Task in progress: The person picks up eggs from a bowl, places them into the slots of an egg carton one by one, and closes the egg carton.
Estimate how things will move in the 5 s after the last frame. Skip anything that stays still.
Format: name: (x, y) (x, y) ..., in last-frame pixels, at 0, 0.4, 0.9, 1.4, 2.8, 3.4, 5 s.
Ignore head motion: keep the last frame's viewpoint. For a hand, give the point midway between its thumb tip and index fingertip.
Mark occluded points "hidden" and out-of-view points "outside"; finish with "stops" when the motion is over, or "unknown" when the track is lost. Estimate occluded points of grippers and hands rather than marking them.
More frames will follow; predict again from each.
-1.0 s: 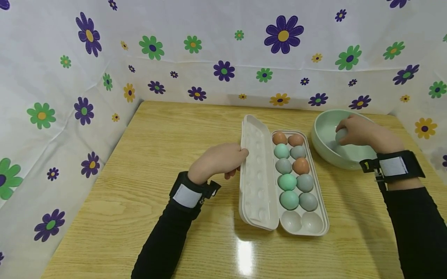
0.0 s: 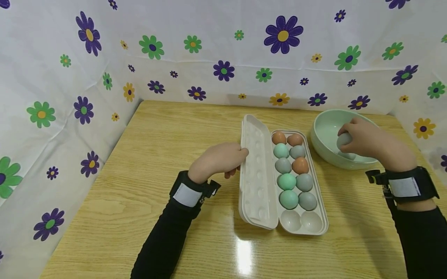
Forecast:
grey egg: (344, 141) (340, 143) (332, 152) (319, 172) (290, 219) stops
right hand: (327, 142) (324, 144) (314, 152) (300, 172) (275, 218) (276, 217) (317, 134)

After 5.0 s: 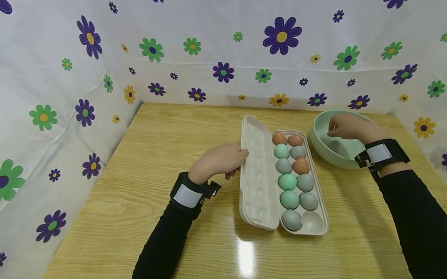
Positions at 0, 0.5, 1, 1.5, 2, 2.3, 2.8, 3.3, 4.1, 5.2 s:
grey egg: (336, 147) (337, 147) (336, 144) (335, 142) (336, 143) (337, 140) (339, 142) (341, 145) (332, 165) (321, 211)
right hand: (316, 134) (318, 143) unknown

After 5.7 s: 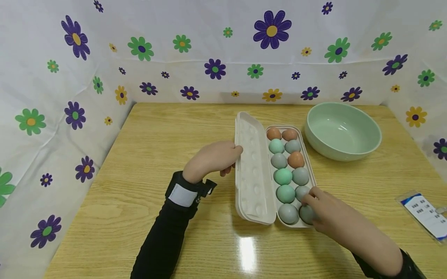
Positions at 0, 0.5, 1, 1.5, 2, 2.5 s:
white plastic egg carton: (278, 172) (282, 171) (290, 167) (296, 169) (287, 173) (287, 174)
left hand: (230, 157) (240, 145) (260, 138) (301, 158) (296, 169) (289, 165)
right hand: (295, 210) (300, 193) (307, 165) (316, 151) (297, 159) (288, 158)

